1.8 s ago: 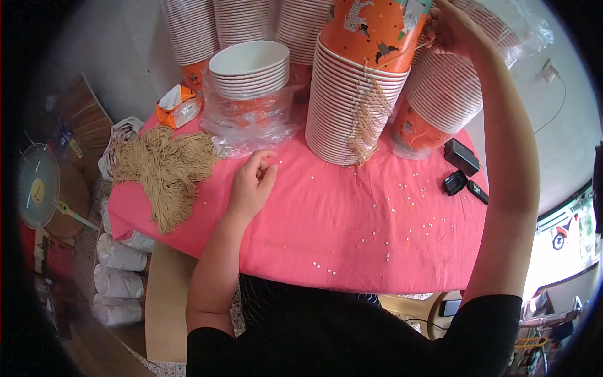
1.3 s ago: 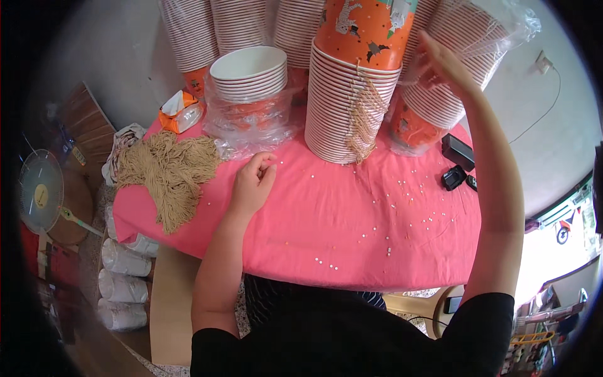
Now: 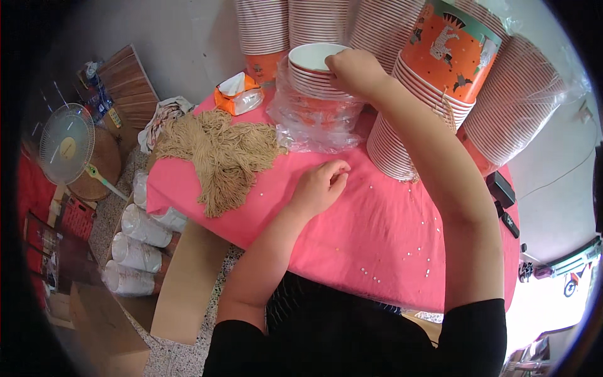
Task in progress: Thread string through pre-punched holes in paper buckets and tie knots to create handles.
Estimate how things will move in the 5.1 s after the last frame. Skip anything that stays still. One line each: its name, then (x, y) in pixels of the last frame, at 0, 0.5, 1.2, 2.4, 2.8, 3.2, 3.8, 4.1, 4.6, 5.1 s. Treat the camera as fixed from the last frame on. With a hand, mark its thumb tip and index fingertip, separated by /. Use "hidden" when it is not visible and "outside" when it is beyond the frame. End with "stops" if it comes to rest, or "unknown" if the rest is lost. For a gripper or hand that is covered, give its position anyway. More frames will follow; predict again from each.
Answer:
orange paper bucket with white interior: (319, 61) (324, 46) (369, 171) (393, 194) stops
left hand: (346, 177)/(345, 170) (340, 169)/(340, 160) (304, 156)/(330, 141) (307, 171)/(307, 160) (237, 173)/(236, 168) (241, 165)/(241, 160) (242, 168)/(242, 163) (242, 165)/(240, 162) (240, 164)/(236, 162) (235, 162)/(232, 159)
right hand: (336, 77)/(339, 72) (346, 30)/(354, 27) (428, 158)/(424, 152) (433, 226)/(433, 208) (436, 231)/(431, 210) (434, 231)/(430, 207) stops

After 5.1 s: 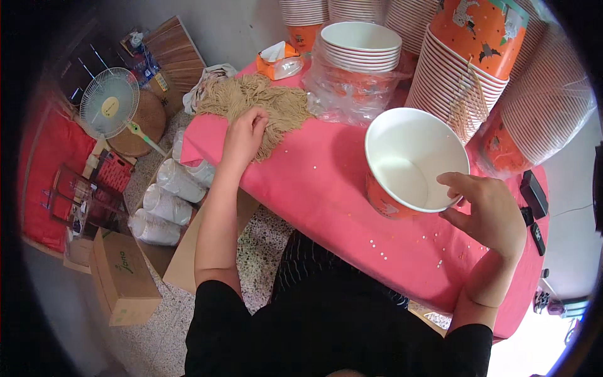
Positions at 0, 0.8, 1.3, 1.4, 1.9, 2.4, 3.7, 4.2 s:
piece of tan string: hidden (354, 206) (359, 215) (358, 214) (389, 236) (312, 185) (434, 172) (407, 186)
left hand: (266, 119)/(264, 115) (381, 251)/(381, 243) (391, 268)/(391, 259) (392, 267)/(392, 256) (385, 235)/(385, 231) (369, 191)/(364, 188) (321, 188)/(332, 187) (337, 193)/(345, 182)
right hand: (448, 210)/(448, 183) (407, 260)/(412, 225) (405, 269)/(415, 253) (405, 270)/(415, 255) (405, 247)/(409, 236) (413, 192)/(413, 181) (558, 147)/(556, 148) (483, 170)/(480, 152)

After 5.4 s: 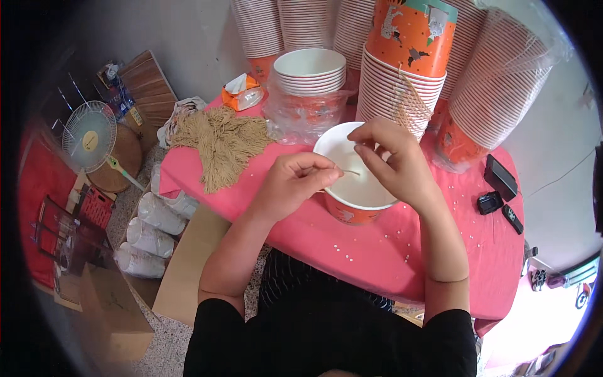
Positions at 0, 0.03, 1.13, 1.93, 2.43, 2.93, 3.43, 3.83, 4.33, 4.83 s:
piece of tan string: (341, 171) (341, 169) (337, 185) (340, 199) (341, 200) (324, 189) (328, 186) (329, 182) (343, 183) (348, 168)
left hand: (334, 174)/(341, 173) (332, 171)/(338, 171) (324, 183)/(333, 184) (328, 192)/(325, 188) (330, 191)/(329, 183) (316, 181)/(318, 183) (315, 180)/(320, 183) (321, 185)/(325, 183) (315, 183)/(317, 178) (320, 186)/(321, 184)
right hand: (358, 151)/(351, 142) (361, 152)/(355, 141) (342, 180)/(348, 173) (337, 183)/(342, 183) (335, 181)/(345, 191) (330, 192)/(337, 185) (335, 188)/(336, 181) (338, 185)/(340, 178) (345, 182)/(349, 176) (353, 169)/(357, 164)

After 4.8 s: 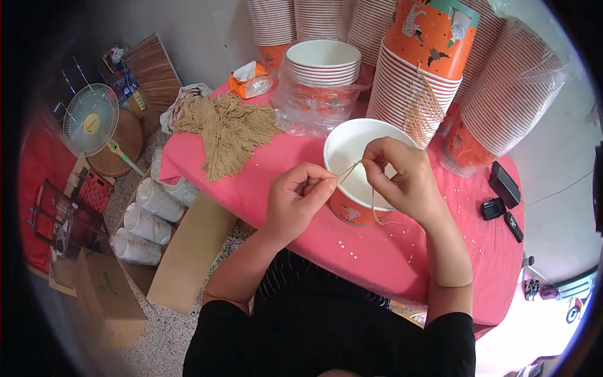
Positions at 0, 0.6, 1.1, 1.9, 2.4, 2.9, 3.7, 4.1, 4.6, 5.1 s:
orange paper bucket with white interior: (367, 172) (367, 172) (367, 172) (367, 172) (374, 177) (389, 181) (366, 171) (358, 169) stops
piece of tan string: (361, 165) (362, 182) (354, 178) (383, 151) (397, 151) (403, 157) (411, 157) (391, 145) (348, 177) (364, 183)
left hand: (331, 182)/(332, 179) (343, 160)/(349, 156) (336, 173)/(336, 169) (327, 180)/(329, 172) (356, 230)/(362, 205) (318, 145)/(317, 137) (371, 161)/(382, 160) (329, 178)/(338, 189) (335, 178)/(337, 170) (353, 185)/(348, 163)
right hand: (367, 166)/(371, 161) (375, 158)/(375, 149) (361, 180)/(361, 167) (419, 140)/(427, 137) (422, 140)/(430, 136) (430, 170)/(420, 152) (425, 157)/(413, 139) (454, 113)/(445, 105) (436, 141)/(436, 126) (364, 194)/(361, 186)

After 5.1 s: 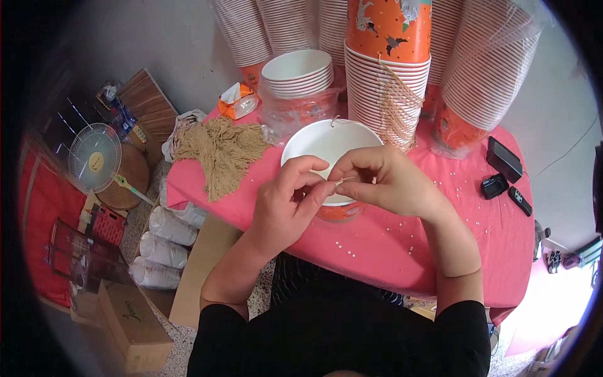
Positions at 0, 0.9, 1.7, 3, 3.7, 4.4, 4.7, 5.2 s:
orange paper bucket with white interior: (333, 168) (336, 156) (341, 155) (345, 163) (335, 176) (330, 178) stops
piece of tan string: (339, 181) (342, 201) (339, 219) (325, 199) (316, 195) (310, 189) (301, 178) (309, 166)
left hand: (329, 184)/(320, 165) (317, 214)/(318, 202) (310, 227)/(319, 215) (316, 203)/(310, 200) (252, 167)/(257, 171) (283, 166)/(292, 150) (293, 163)/(292, 162) (304, 174)/(312, 178)
right hand: (342, 191)/(337, 185) (357, 196)/(352, 193) (356, 214)/(366, 213) (340, 206)/(332, 194) (362, 198)/(348, 193) (339, 180)/(329, 180) (316, 159)/(306, 159) (312, 154)/(302, 148)

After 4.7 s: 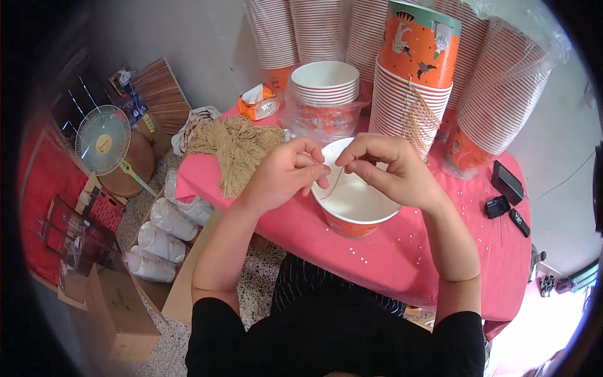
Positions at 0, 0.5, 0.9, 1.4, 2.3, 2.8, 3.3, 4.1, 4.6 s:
piece of tan string: (336, 182) (342, 172) (341, 167) (325, 160) (336, 176) (331, 187) (325, 195) (329, 200) (331, 200)
left hand: (325, 168)/(324, 167) (336, 179)/(341, 183) (343, 180)/(345, 184) (316, 159)/(325, 169) (320, 183)/(323, 186) (323, 191)/(327, 189) (326, 199)/(325, 194) (323, 200)/(320, 196) (324, 198)/(323, 192)
right hand: (352, 166)/(343, 165) (348, 161)/(340, 154) (349, 154)/(343, 146) (338, 185)/(332, 170) (354, 179)/(357, 171) (338, 187)/(344, 183) (333, 192)/(341, 189) (329, 192)/(332, 193) (330, 190)/(339, 200)

